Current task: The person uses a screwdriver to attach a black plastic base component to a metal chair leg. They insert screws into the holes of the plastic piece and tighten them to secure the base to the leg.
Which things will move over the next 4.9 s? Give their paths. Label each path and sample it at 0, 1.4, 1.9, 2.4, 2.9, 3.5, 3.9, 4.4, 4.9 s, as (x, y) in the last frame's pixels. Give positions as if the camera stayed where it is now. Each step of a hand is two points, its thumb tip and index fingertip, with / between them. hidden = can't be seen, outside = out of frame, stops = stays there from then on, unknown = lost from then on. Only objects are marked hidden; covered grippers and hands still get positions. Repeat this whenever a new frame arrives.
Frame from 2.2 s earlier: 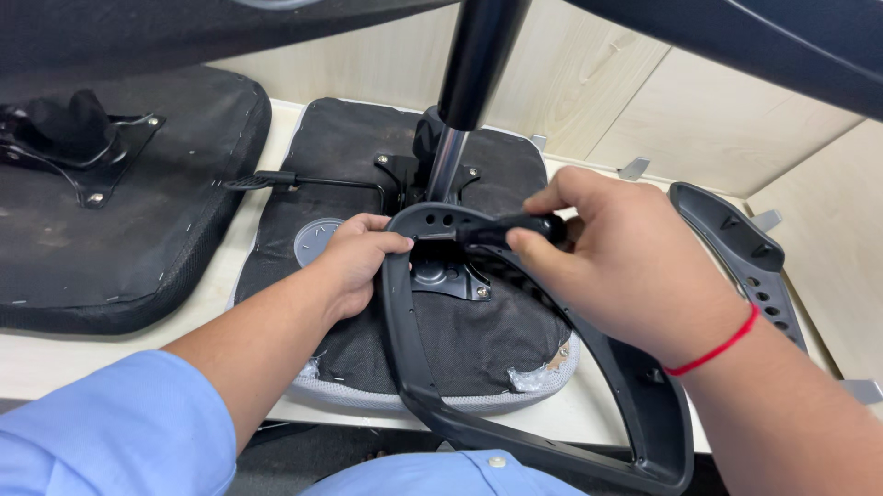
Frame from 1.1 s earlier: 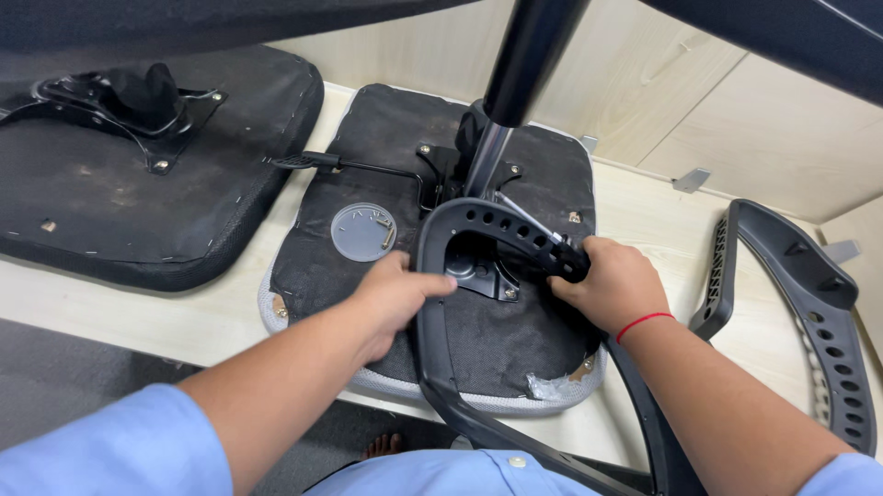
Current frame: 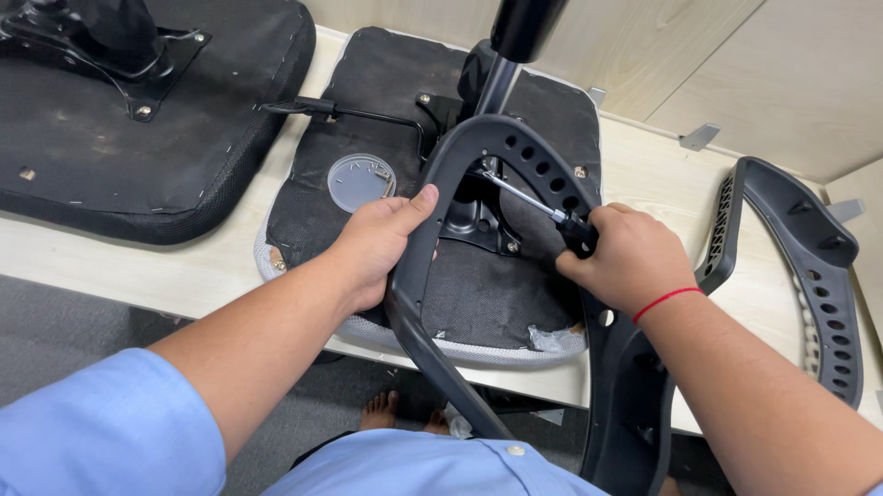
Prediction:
black-handled screwdriver: (566, 225) (510, 273) (510, 270) (537, 209) (533, 204) (545, 176) (549, 187) (566, 192) (567, 189)
small metal screw: hidden hidden hidden (429, 91) (448, 95) (440, 90) (436, 93) (443, 123) (440, 117)
left hand: (431, 187)/(435, 224) (324, 176)/(336, 172) (339, 171)/(346, 164) (431, 101)/(435, 94) (445, 89)/(452, 88) (435, 78)/(444, 79) (429, 86)/(437, 85) (434, 119)/(443, 118) (433, 115)/(441, 115)
right hand: (568, 257)/(595, 247) (528, 319)/(518, 314) (526, 317)/(516, 313) (548, 263)/(556, 233) (547, 258)/(557, 228) (593, 209)/(602, 190) (579, 245)/(594, 204) (610, 241)/(635, 203) (635, 234)/(629, 194)

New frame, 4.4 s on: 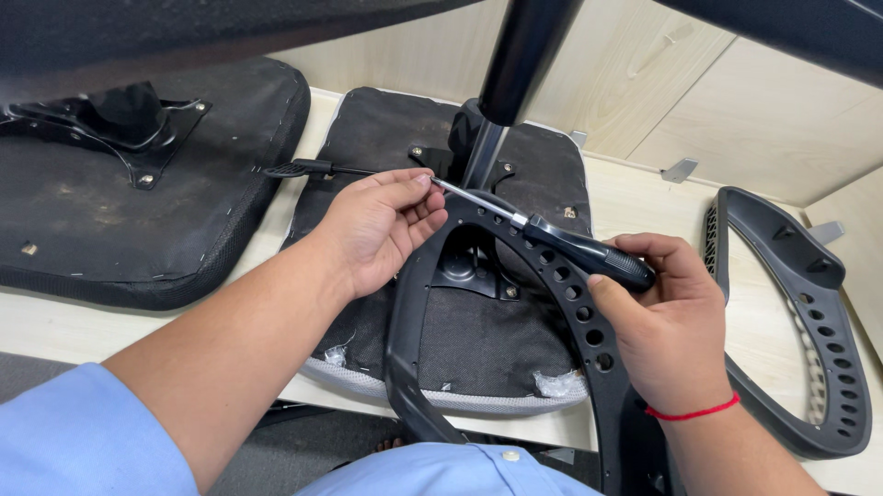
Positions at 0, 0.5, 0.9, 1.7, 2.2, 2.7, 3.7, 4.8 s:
black-handled screwdriver: (549, 236) (549, 233) (562, 228) (591, 238) (557, 288) (536, 296) (519, 299) (487, 284)
small metal screw: (432, 179) (429, 174) (438, 176) (458, 185) (430, 284) (428, 283) hidden hidden
left hand: (423, 176)/(432, 174) (422, 173)/(429, 173) (431, 173)/(436, 178) (402, 229)/(407, 236) (406, 285)/(402, 270) (411, 256)/(422, 258) (412, 256)/(423, 259) (418, 300)/(421, 262)
right hand: (595, 279)/(613, 242) (616, 272)/(607, 234) (644, 243)/(639, 226) (660, 266)/(675, 239) (591, 316)/(627, 261) (560, 325)/(589, 275) (535, 328)/(560, 280) (510, 318)/(512, 263)

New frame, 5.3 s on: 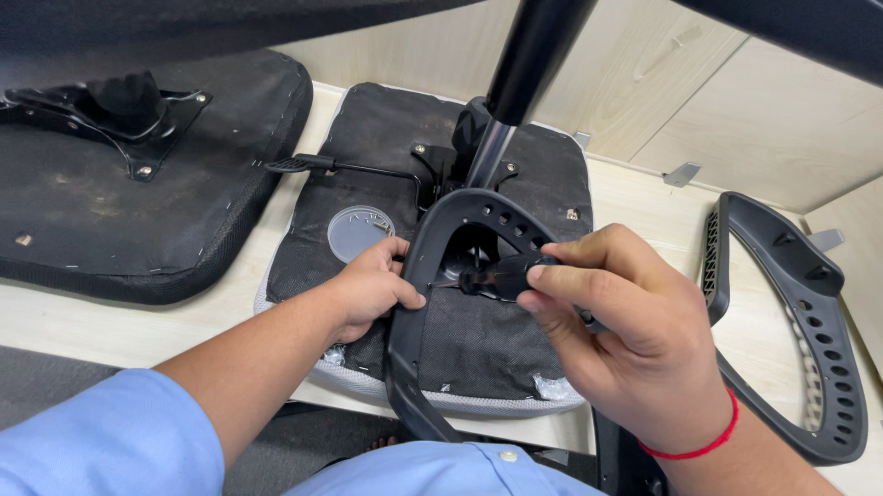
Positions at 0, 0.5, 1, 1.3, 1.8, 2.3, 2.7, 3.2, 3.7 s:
black-handled screwdriver: (499, 278) (506, 281) (497, 291) (497, 302) (495, 280) (488, 296) (478, 283) (472, 274) (454, 277)
left hand: (420, 300)/(425, 263) (421, 250)/(427, 273) (416, 247)/(429, 273) stops
right hand: (516, 294)/(527, 272) (532, 295)/(532, 265) (525, 302)/(512, 285) (522, 312)/(490, 288) (525, 289)/(505, 252) (519, 304)/(494, 281) (455, 281)/(491, 252) (502, 280)/(505, 252) (486, 287)/(471, 255)

